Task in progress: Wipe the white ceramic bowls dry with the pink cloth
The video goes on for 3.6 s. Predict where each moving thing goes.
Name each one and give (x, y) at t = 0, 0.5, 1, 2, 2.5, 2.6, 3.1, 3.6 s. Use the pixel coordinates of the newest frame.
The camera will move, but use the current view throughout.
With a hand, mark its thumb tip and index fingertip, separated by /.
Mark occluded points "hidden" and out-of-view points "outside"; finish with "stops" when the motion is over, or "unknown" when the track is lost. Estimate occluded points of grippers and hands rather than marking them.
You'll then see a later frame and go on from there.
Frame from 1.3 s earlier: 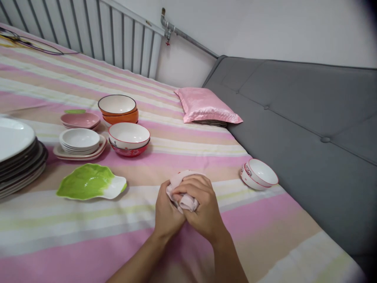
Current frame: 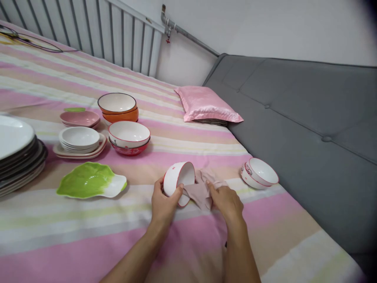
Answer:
pink cloth: (204, 189) (208, 186) (237, 172) (230, 201) (235, 191) (233, 195) (191, 189) (183, 183)
left hand: (180, 183)/(169, 177) (180, 183)/(169, 177) (180, 183)/(169, 178) (180, 183)/(168, 177) (184, 193)/(164, 174) (186, 197)/(170, 175) (189, 194)/(178, 174) (184, 193)/(179, 182)
right hand: (208, 181)/(215, 199) (228, 171)/(224, 180) (279, 177)/(258, 163) (247, 179)/(237, 175) (261, 174)/(258, 166) (252, 173)/(249, 164) (200, 181)/(213, 154) (184, 185)/(190, 160)

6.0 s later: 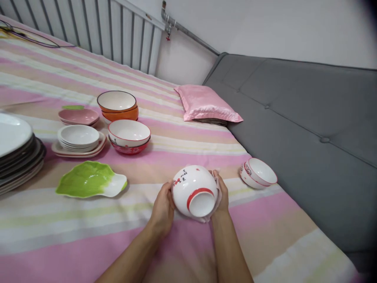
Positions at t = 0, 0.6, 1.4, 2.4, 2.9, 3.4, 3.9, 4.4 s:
white ceramic bowl with red foot ring: (194, 191) (189, 200) (187, 197) (176, 186) (174, 185) (177, 187) (177, 188) (180, 188)
pink cloth: (213, 206) (183, 174) (204, 176) (222, 191) (186, 195) (187, 197) (191, 195) (191, 205)
left hand: (174, 179)/(183, 176) (171, 178)/(173, 198) unknown
right hand: (213, 171)/(208, 176) (204, 175)/(196, 177) (202, 172)/(193, 174) (247, 174)/(235, 163) (191, 185)/(194, 163) (183, 190)/(192, 164) (190, 185)/(195, 167) (185, 200)/(193, 168)

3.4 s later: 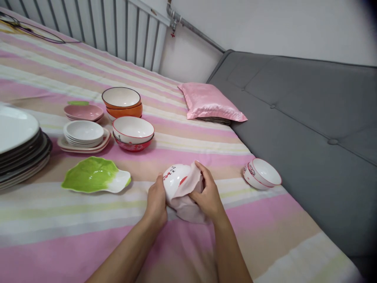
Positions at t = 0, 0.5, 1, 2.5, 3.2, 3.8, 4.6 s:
white ceramic bowl with red foot ring: (180, 185) (180, 186) (184, 186) (189, 185) (204, 191) (188, 186) (182, 183)
pink cloth: (191, 195) (195, 193) (194, 203) (197, 204) (213, 209) (200, 205) (200, 197)
left hand: (164, 174)/(171, 175) (163, 174)/(171, 177) (165, 173)/(173, 177) (184, 175)/(189, 180) (207, 197)/(207, 200) (187, 178)/(189, 181) (173, 170)/(177, 168)
right hand: (187, 188)/(196, 162) (193, 183)/(199, 166) (188, 198)/(197, 167) (200, 178)/(200, 162) (211, 174)/(203, 168) (201, 175)/(199, 164) (192, 183)/(204, 167)

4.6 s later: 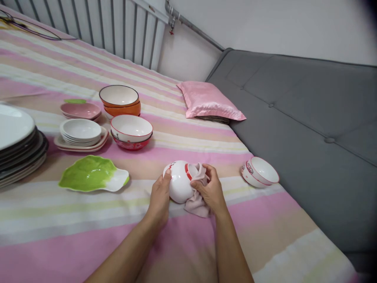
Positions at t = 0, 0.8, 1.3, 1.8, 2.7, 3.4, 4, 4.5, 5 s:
pink cloth: (198, 195) (199, 199) (199, 199) (199, 199) (199, 199) (199, 205) (200, 204) (201, 199) (207, 192)
right hand: (191, 182)/(202, 166) (198, 179)/(204, 175) (196, 179)/(196, 169) (196, 179)/(197, 177) (194, 183)/(193, 168) (195, 199)/(196, 168) (195, 191)/(196, 172) (206, 189)/(204, 185) (214, 177)/(214, 174)

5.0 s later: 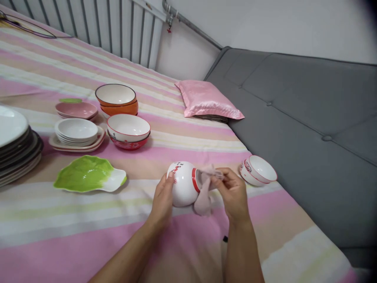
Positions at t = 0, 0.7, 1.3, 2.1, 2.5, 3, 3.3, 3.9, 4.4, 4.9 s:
pink cloth: (204, 191) (204, 196) (204, 197) (201, 192) (197, 197) (197, 200) (196, 201) (192, 203) (189, 198) (190, 197)
left hand: (173, 172)/(178, 168) (180, 175)/(184, 168) (176, 173)/(180, 167) (170, 170)/(174, 166) (168, 171)/(173, 165) (170, 171)/(174, 165) (169, 170)/(174, 165) (169, 171)/(174, 167) (172, 172)/(177, 167) (176, 173)/(180, 168)
right hand: (212, 176)/(212, 174) (204, 175)/(198, 177) (205, 173)/(199, 171) (205, 172)/(202, 165) (197, 180)/(188, 172) (198, 182)/(190, 169) (195, 180)/(188, 169) (189, 188)/(181, 182) (194, 182)/(189, 176) (194, 181)/(192, 179)

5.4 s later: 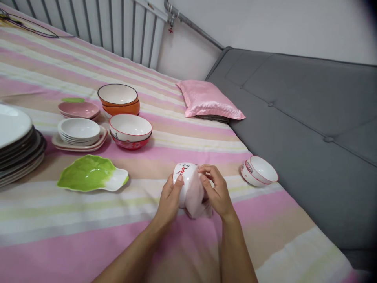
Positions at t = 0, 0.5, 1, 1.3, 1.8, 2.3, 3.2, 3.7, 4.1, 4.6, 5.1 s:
pink cloth: (197, 196) (198, 195) (200, 194) (202, 194) (203, 195) (203, 199) (209, 189) (205, 198) (205, 199) (204, 201) (207, 201)
left hand: (183, 175)/(186, 170) (182, 175)/(186, 173) (179, 174)/(182, 169) (179, 173)/(183, 170) (178, 173)/(182, 170) (176, 172)/(180, 168) (174, 171)/(177, 166) (177, 172)/(181, 166) (178, 173)/(181, 167) (179, 174)/(182, 169) (178, 173)/(182, 170)
right hand: (203, 176)/(199, 172) (203, 190)/(200, 171) (207, 195)/(200, 170) (207, 193)/(200, 170) (205, 188)/(200, 174) (209, 187)/(211, 190) (217, 177)/(220, 172) (204, 177)/(200, 176) (202, 175)/(200, 173) (206, 176)/(203, 176) (203, 184)/(201, 184)

